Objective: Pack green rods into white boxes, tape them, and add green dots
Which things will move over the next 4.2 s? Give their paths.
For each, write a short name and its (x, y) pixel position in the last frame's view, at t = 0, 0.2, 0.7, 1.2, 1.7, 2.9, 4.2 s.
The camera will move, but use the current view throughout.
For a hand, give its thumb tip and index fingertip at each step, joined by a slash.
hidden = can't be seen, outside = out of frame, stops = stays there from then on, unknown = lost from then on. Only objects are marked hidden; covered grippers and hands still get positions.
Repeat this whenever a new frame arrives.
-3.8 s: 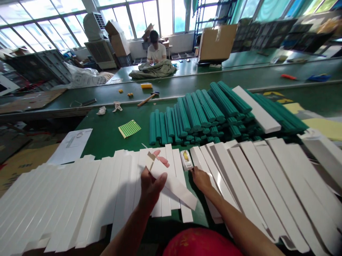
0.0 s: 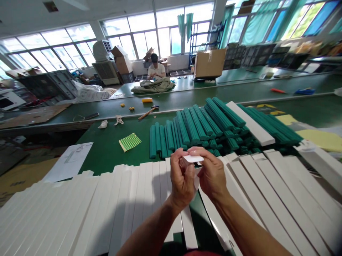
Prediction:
long white cardboard box: (193, 169) (192, 172) (189, 166) (190, 166) (184, 175) (180, 184) (186, 163)
left hand: (189, 166)/(183, 153) (193, 172)/(190, 155) (189, 161)/(193, 150) (191, 166)/(194, 155) (175, 164)/(183, 153) (172, 183)/(180, 169) (190, 169)/(190, 157)
right hand: (198, 157)/(192, 155) (204, 162)/(192, 154) (183, 171)/(188, 149) (181, 172)/(184, 150) (201, 163)/(197, 155) (190, 181)/(192, 186) (188, 159)/(197, 161)

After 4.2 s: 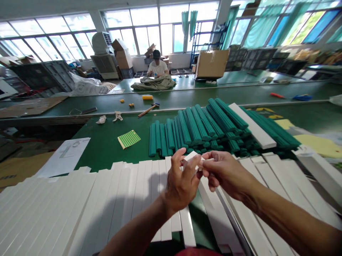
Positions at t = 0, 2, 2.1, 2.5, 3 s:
long white cardboard box: hidden (230, 200) (224, 202) (206, 185) (192, 184)
left hand: (196, 171)/(198, 158) (228, 223)/(222, 187) (226, 203)/(222, 182) (207, 177)/(197, 162) (197, 177)/(188, 171)

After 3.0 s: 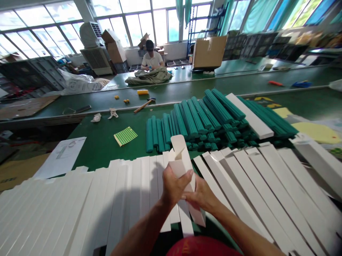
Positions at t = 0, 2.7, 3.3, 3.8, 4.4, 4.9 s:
long white cardboard box: (187, 179) (208, 170) (204, 171) (201, 170) (197, 172) (191, 163)
left hand: (192, 172)/(184, 166) (217, 177)/(199, 157) (215, 178)/(196, 159) (195, 167)/(200, 165) (199, 176)/(195, 156) (189, 163)/(195, 152)

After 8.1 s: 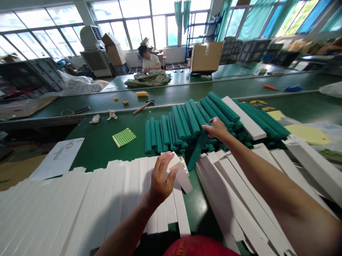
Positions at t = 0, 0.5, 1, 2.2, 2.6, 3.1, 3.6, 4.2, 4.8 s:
long white cardboard box: (181, 174) (173, 180) (172, 184) (173, 184) (188, 173) (204, 171) (195, 175) (165, 173) (142, 196)
long white cardboard box: hidden hidden hidden hidden hidden hidden hidden (228, 205) (235, 203)
left hand: (173, 169)/(175, 157) (167, 184)/(161, 167) (163, 193)/(154, 175) (167, 187)/(164, 171) (189, 175)/(185, 159) (203, 176)/(200, 159) (200, 184)/(205, 166) (168, 149)/(161, 139) (147, 161)/(143, 152)
right hand: (202, 126)/(209, 123) (192, 159)/(192, 159) unknown

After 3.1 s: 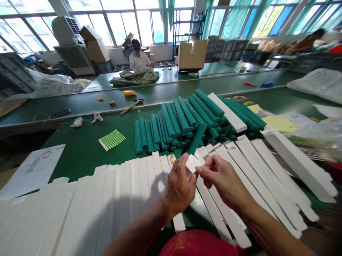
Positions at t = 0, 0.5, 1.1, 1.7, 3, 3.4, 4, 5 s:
long white cardboard box: (193, 167) (185, 173) (156, 173) (135, 200) hidden hidden hidden hidden
long white cardboard box: hidden hidden (218, 196) (224, 194) (186, 189) (176, 179) (172, 163) (182, 154)
left hand: (193, 173)/(189, 156) (190, 181)/(194, 163) (158, 148)/(150, 140) (138, 162)/(134, 154) (205, 210)/(195, 161) (182, 194)/(178, 152) (180, 157)/(165, 150) (189, 159)/(173, 145)
right hand: (196, 167)/(206, 169) (191, 171)/(201, 173) (211, 179)/(216, 176) (222, 172)/(230, 172) unknown

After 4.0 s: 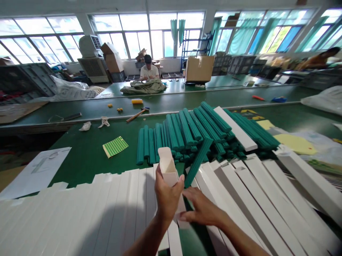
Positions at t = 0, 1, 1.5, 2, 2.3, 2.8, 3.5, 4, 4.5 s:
long white cardboard box: (172, 181) (184, 172) (192, 179) (203, 198) (201, 199) (197, 195) (185, 192) (180, 183) (178, 179)
bundle of green rods: hidden hidden hidden (225, 168) (202, 189) (197, 187) hidden hidden hidden
left hand: (181, 175)/(166, 166) (191, 177)/(175, 161) (197, 182)/(179, 162) (215, 202)/(191, 180) (210, 201)/(188, 179) (203, 207)/(191, 176) (188, 197)/(186, 177) (177, 182)/(181, 169) (180, 183)/(183, 171)

